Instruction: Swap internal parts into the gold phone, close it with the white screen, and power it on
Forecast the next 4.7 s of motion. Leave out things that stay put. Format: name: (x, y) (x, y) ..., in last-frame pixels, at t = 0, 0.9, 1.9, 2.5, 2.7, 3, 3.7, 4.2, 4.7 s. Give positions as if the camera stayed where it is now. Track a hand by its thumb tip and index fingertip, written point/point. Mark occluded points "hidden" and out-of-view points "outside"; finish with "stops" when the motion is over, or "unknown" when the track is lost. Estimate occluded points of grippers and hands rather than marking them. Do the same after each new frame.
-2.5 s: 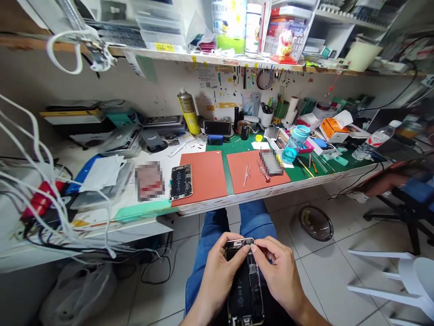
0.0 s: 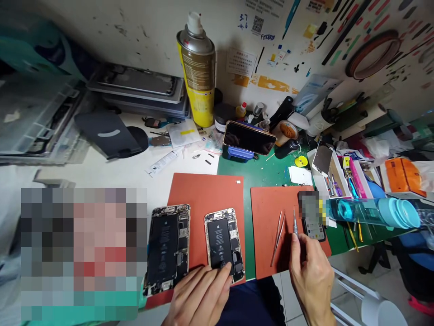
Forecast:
silver screwdriver with red cap: (296, 232) (251, 226) stops
metal tweezers: (277, 237) (279, 228) (303, 247) (274, 229) (269, 228) (286, 212) (310, 255) (207, 250) (199, 242)
left hand: (220, 276)/(231, 269) (238, 286)/(240, 274) (230, 276)/(238, 271) (231, 275)/(238, 270) (229, 275)/(238, 271) (230, 275)/(237, 271) (216, 300)/(226, 292) (171, 284)/(180, 270) (170, 280)/(179, 260)
right hand: (294, 240)/(293, 238) (280, 239)/(279, 240) (303, 249)/(300, 247) (274, 231)/(268, 231) (274, 228)/(267, 231) (287, 211)/(281, 216) (321, 228)/(293, 238) (204, 256)/(178, 251) (196, 255)/(174, 242)

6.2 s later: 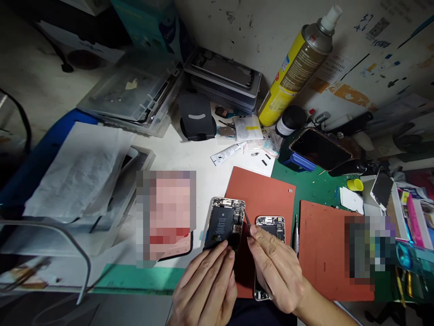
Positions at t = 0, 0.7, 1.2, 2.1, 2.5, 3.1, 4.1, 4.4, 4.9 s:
metal tweezers: (254, 237) (325, 281) (323, 272) (321, 266) (330, 267) (382, 265) (393, 267) stops
tiny silver metal bracket: (290, 191) (290, 191) (290, 191) (290, 191) (290, 191) (290, 191) (290, 187) (292, 191) (280, 217)
left hand: (225, 270)/(237, 255) (273, 273)/(284, 259) (276, 246)/(287, 231) (276, 243)/(286, 225) (276, 242)/(286, 224) (282, 263)/(311, 259) (271, 272)/(287, 260) (271, 269)/(286, 256) (272, 267)/(284, 251)
right hand: (262, 259)/(248, 244) (309, 292)/(295, 270) (300, 280)/(289, 260) (301, 280)/(287, 259) (312, 286)/(298, 266) (362, 280)/(357, 262) (295, 189)/(289, 191) (297, 194)/(292, 198) (289, 217)/(283, 223)

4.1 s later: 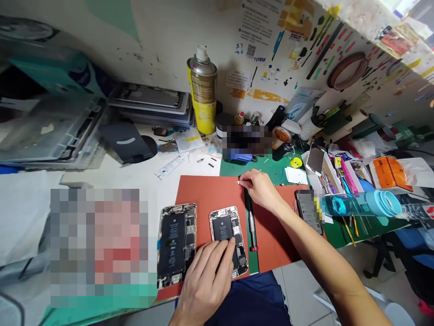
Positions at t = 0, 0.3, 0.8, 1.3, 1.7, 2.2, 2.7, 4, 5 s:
silver screwdriver with red cap: (252, 226) (252, 226) (252, 226) (252, 226) (252, 226) (252, 226) (251, 225) (264, 184) (257, 235)
tiny silver metal bracket: (239, 181) (238, 183) (232, 209) (232, 209) (233, 209) hidden hidden hidden hidden
left hand: (225, 257)/(235, 241) (226, 255)/(235, 239) (227, 253)/(233, 235) (227, 252)/(233, 235) (227, 252)/(234, 235) (227, 252)/(234, 235) (226, 250)/(235, 235) (227, 254)/(235, 239) (223, 251)/(223, 247)
right hand: (243, 181)/(239, 184) (244, 184)/(239, 189) (242, 207)/(235, 213) (241, 206)/(234, 212) (239, 207)/(235, 212) (250, 198)/(253, 207) (256, 237)/(255, 247) (261, 181)/(270, 177) (258, 228)/(264, 220)

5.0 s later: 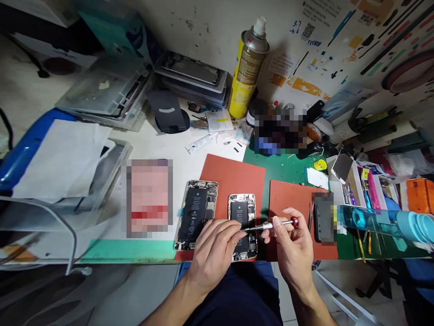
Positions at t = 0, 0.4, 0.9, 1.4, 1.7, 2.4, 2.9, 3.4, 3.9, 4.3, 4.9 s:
silver screwdriver with red cap: (271, 225) (272, 228) (273, 230) (274, 232) (274, 231) (273, 229) (287, 212) (276, 196) (272, 192) (267, 194) (262, 187)
left hand: (239, 232)/(242, 228) (236, 232)/(242, 233) (236, 231)/(242, 232) (236, 231)/(242, 231) (236, 231)/(242, 230) (237, 230)/(242, 230) (248, 228)/(251, 215) (252, 223)/(253, 211) (252, 223)/(253, 210) (253, 224)/(254, 209) (250, 224)/(252, 213)
right hand: (277, 219)/(283, 213) (278, 223)/(286, 216) (277, 227)/(287, 220) (278, 229)/(288, 223) (276, 229)/(286, 223) (275, 227)/(286, 221) (286, 218)/(301, 208) (272, 204)/(278, 191) (269, 201)/(272, 188) (265, 203)/(264, 193) (263, 195)/(258, 193)

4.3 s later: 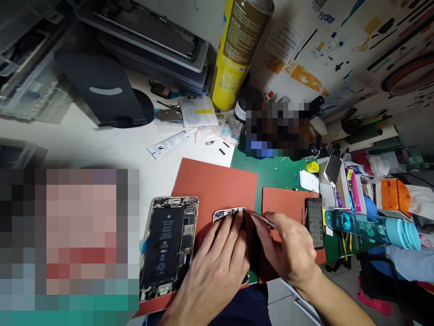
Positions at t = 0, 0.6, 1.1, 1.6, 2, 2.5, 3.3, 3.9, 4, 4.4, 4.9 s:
silver screwdriver with red cap: (269, 222) (264, 217) (266, 216) (274, 215) (274, 184) (280, 234) (287, 266) (287, 266) (287, 266) (286, 263) (283, 258)
left hand: (245, 250)/(246, 228) (243, 251)/(244, 234) (242, 250)/(244, 234) (243, 250)/(243, 234) (243, 252)/(245, 237) (229, 254)/(233, 249) (232, 266)/(239, 264) stops
right hand: (261, 224)/(261, 216) (260, 217)/(255, 218) (260, 217)/(255, 220) (267, 212)/(268, 213) (271, 183)/(278, 181) (286, 234)/(295, 228) (294, 271)/(303, 262) (292, 269)/(302, 265) (292, 269)/(302, 264) (290, 266)/(300, 260) (289, 259)/(297, 252)

